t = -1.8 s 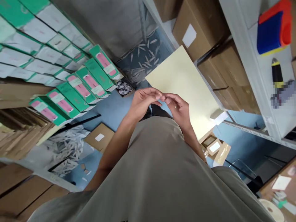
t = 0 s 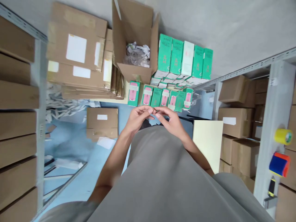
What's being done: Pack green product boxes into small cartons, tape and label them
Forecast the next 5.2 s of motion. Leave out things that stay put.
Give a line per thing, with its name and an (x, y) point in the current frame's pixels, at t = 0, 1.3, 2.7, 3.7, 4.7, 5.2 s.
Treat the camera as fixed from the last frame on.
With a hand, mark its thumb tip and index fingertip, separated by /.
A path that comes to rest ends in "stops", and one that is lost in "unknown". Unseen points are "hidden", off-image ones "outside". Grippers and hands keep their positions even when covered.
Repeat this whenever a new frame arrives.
left hand: (154, 109)/(153, 112) (126, 101)/(131, 94) (133, 110)/(137, 99) (126, 108)/(129, 99) (110, 100)/(112, 93) (107, 98)/(111, 93)
right hand: (155, 114)/(152, 109) (133, 102)/(130, 97) (143, 104)/(138, 100) (141, 110)/(141, 112) (124, 125)/(130, 124) (122, 120)/(115, 115)

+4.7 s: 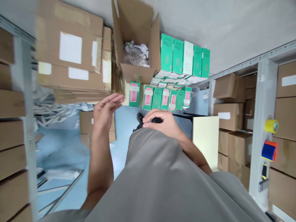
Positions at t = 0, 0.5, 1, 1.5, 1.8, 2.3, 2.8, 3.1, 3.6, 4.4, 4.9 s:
green product box with pink picture: (134, 94) (134, 94) (134, 94) (133, 94) (175, 98) (243, 139) (250, 153) (252, 155) (248, 150) (252, 155) (250, 153)
left hand: (118, 102)/(118, 95) (113, 100)/(115, 94) (132, 100)/(126, 95) (134, 106)/(124, 97) (163, 110)/(156, 98) (226, 136)/(219, 128) (241, 143)/(228, 141) (237, 148)/(228, 147) (229, 147)/(226, 138) (234, 146)/(227, 142) (234, 149)/(230, 140)
right hand: (141, 125)/(144, 124) (134, 121)/(126, 116) (129, 118)/(135, 125) (154, 114)/(158, 122) (191, 111)/(187, 108) (225, 137)/(238, 133) (235, 152)/(226, 146) (236, 153)/(224, 148) (237, 152)/(232, 147) (237, 154)/(231, 147) (235, 149)/(231, 146)

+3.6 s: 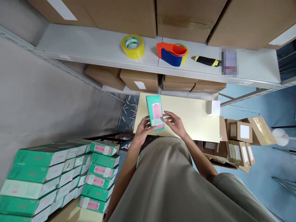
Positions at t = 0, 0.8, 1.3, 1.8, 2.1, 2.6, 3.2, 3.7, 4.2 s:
green product box with pink picture: (155, 112) (161, 110) (159, 111) (160, 113) (160, 113) (160, 114) (159, 116) (161, 116) (163, 117)
left hand: (157, 126)/(151, 116) (152, 124)/(153, 122) (157, 125)/(150, 118) (149, 125)/(150, 123) (148, 125)/(148, 126) (150, 124)/(154, 122) (147, 125)/(151, 123) (155, 130)/(151, 123) (161, 134)/(158, 127)
right hand: (163, 118)/(162, 112) (167, 116)/(163, 113) (161, 118)/(163, 110) (164, 113)/(166, 99) (163, 114)/(168, 99) (167, 108)/(168, 96) (165, 109)/(165, 102) (171, 105)/(166, 102) (174, 106)/(167, 103)

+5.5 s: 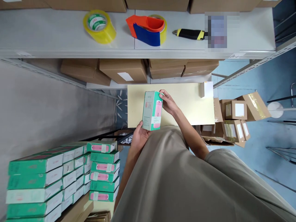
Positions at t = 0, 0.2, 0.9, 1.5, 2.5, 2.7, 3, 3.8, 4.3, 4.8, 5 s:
green product box with pink picture: (153, 110) (153, 109) (141, 118) (151, 104) (144, 113) (143, 111) (137, 102) (135, 98) stops
left hand: (143, 121)/(145, 119) (146, 121)/(143, 117) (136, 109)/(141, 107) (144, 120)/(142, 118) (136, 104)/(135, 104) (134, 107)/(132, 107) (139, 108)/(135, 111) (102, 150)/(104, 146) outside outside outside
right hand: (159, 94)/(161, 95) (157, 94)/(159, 94) (143, 133)/(142, 133) (152, 96)/(154, 86) (152, 109)/(150, 118) (150, 104)/(149, 110) (129, 88)/(134, 92) (102, 140)/(107, 134) outside/(98, 220) outside outside

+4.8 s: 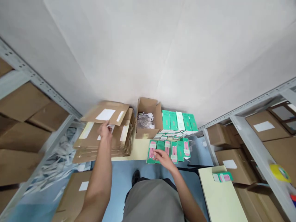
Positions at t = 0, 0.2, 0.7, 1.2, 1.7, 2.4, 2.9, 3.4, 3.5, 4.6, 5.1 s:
small brown carton with white labels: (106, 113) (108, 95) (205, 145) (245, 206) (245, 218) (249, 220) (249, 218) outside outside (245, 216) (252, 217)
left hand: (109, 119)/(105, 124) (118, 113)/(113, 117) (193, 142)/(189, 140) (239, 194)/(234, 187) (247, 211)/(247, 205) (246, 205)/(245, 202) (246, 214)/(244, 204) (244, 207)/(247, 203) (245, 206)/(244, 206) (237, 201)/(233, 191) (242, 201)/(239, 194)
right hand: (152, 153)/(151, 153) (165, 150)/(162, 149) (250, 189)/(246, 182) outside outside outside outside outside outside outside outside

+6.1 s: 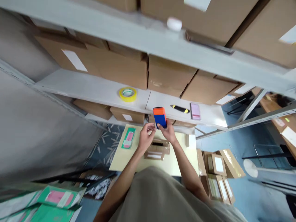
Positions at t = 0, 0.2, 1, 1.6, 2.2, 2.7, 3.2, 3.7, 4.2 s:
small brown carton with white labels: (157, 149) (157, 149) (157, 149) (157, 149) (157, 149) (157, 149) (157, 149) (159, 151) (163, 151)
orange and blue tape dispenser: (160, 117) (163, 139) (160, 156) (162, 154) (163, 142) (162, 145) (161, 146) (171, 149) (185, 155)
left hand: (155, 128)/(154, 125) (159, 148)/(158, 146) (157, 147)/(155, 148) (151, 146)/(149, 148) (142, 139)/(141, 142) (143, 142)/(141, 144) (148, 143)/(144, 143) (149, 146)/(147, 147) (149, 147)/(147, 147)
right hand: (157, 123)/(160, 120) (160, 144)/(161, 143) (160, 162)/(161, 158) (162, 158)/(167, 158) (161, 144)/(167, 144) (159, 148)/(165, 148) (159, 150)/(165, 148) (167, 150)/(172, 150) (179, 157)/(185, 157)

